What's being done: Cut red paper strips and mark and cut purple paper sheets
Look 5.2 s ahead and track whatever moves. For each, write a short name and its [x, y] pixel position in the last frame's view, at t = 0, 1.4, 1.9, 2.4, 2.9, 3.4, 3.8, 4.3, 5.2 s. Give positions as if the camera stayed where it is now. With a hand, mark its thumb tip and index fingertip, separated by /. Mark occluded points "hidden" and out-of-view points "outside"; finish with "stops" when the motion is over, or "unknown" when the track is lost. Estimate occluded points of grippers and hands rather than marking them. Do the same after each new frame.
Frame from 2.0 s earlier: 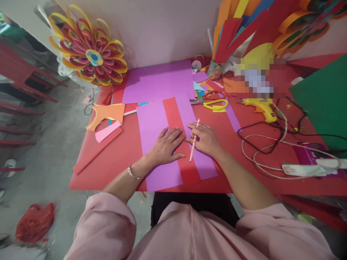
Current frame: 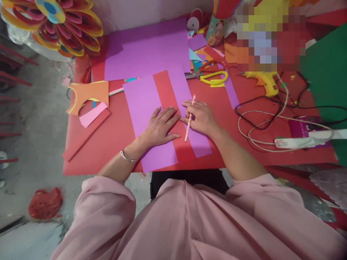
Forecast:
pink pencil: [190, 118] [190, 120] [190, 120] [190, 119] [190, 119] [190, 118] [214, 120] [210, 122] [202, 115]
right hand: [181, 118]/[186, 118] [182, 118]/[187, 119] [182, 119]/[187, 119] [182, 119]/[188, 119] [182, 118]/[187, 119] [181, 118]/[187, 118] [198, 111]/[189, 109] [188, 118]/[189, 122] [184, 112]/[184, 115]

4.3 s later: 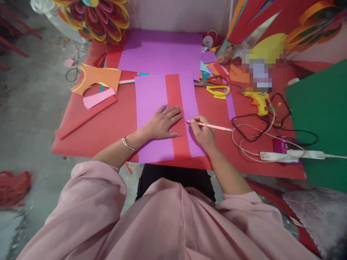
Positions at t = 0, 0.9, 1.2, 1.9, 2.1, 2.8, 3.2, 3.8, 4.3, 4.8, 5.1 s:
pink pencil: [209, 126] [203, 119] [199, 105] [210, 148] [213, 158] [216, 173] [217, 169] [200, 108] [205, 82] [200, 95] [192, 99]
left hand: [181, 136]/[183, 116] [181, 137]/[183, 115] [181, 137]/[183, 115] [182, 136]/[183, 116] [182, 136]/[183, 116] [182, 137]/[184, 116] [182, 136]/[184, 116] [181, 137]/[182, 115] [181, 137]/[183, 116] [180, 130]/[181, 111] [180, 130]/[181, 108]
right hand: [191, 119]/[191, 123] [188, 114]/[187, 116] [185, 102]/[185, 106] [192, 138]/[191, 141] [193, 147]/[192, 151] [195, 159]/[194, 162] [195, 156]/[194, 160] [188, 107]/[186, 112] [191, 81]/[189, 92] [190, 105]/[188, 108] [186, 107]/[183, 110]

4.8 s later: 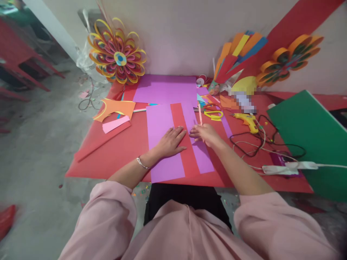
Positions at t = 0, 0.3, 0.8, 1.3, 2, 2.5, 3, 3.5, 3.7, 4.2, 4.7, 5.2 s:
pink pencil: [201, 119] [195, 122] [195, 102] [181, 100] [172, 85] [177, 94] [195, 94] stops
wide red paper strip: [184, 139] [184, 139] [180, 136] [179, 132] [185, 91] [185, 95] [188, 97] stops
left hand: [186, 149]/[186, 132] [186, 149]/[186, 130] [180, 142]/[185, 129] [182, 142]/[186, 133] [177, 135]/[178, 129] [177, 137]/[178, 131] [175, 138]/[177, 131] [172, 142]/[174, 134] stops
right hand: [193, 127]/[192, 129] [189, 129]/[187, 131] [187, 112]/[187, 113] [178, 108]/[182, 110] [172, 87]/[172, 88] [186, 98]/[186, 96] [204, 98]/[205, 98] [207, 114]/[206, 110] [207, 114]/[206, 111] [207, 112]/[209, 104] [209, 115]/[207, 113] [205, 113]/[206, 109]

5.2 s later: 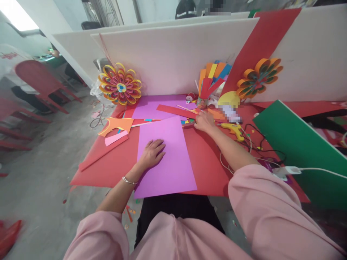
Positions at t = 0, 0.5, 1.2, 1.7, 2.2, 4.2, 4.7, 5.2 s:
purple paper sheet: [164, 154] [164, 154] [162, 160] [162, 156] [162, 158] [163, 125] [166, 126] [167, 127]
scissors with yellow and red handles: [195, 123] [206, 107] [188, 147] [175, 146] [175, 147] [210, 130] [202, 161] [194, 156]
left hand: [163, 152]/[166, 146] [163, 153]/[165, 146] [171, 181]/[172, 175] [172, 174]/[171, 169] [173, 184]/[172, 180] [176, 143]/[178, 141] [180, 139]/[182, 139] [182, 139]/[183, 139]
right hand: [194, 124]/[196, 121] [201, 107]/[200, 108] [192, 137]/[186, 144] [176, 152]/[175, 144] [174, 149]/[178, 139] [198, 127]/[204, 123] [198, 157]/[198, 164] [190, 153]/[195, 162]

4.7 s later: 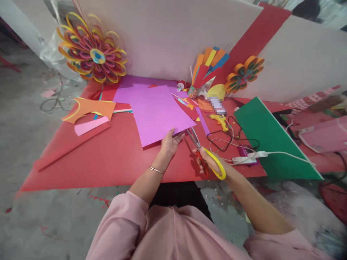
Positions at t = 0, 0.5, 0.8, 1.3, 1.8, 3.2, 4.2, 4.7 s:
scissors with yellow and red handles: [201, 150] [196, 146] [195, 144] [194, 143] [195, 143] [194, 143] [188, 140] [186, 140]
left hand: [174, 128]/[176, 128] [176, 129]/[177, 128] [177, 128]/[177, 127] [177, 128]/[175, 126] [177, 128]/[175, 125] [177, 128]/[174, 127] [167, 116]/[169, 115] [165, 118]/[167, 117]
right hand: [198, 146]/[193, 152] [191, 143]/[191, 151] [190, 142]/[189, 147] [188, 140]/[188, 145] [189, 140]/[188, 145] [189, 140]/[188, 146] [185, 140]/[180, 141] [182, 141]/[178, 142]

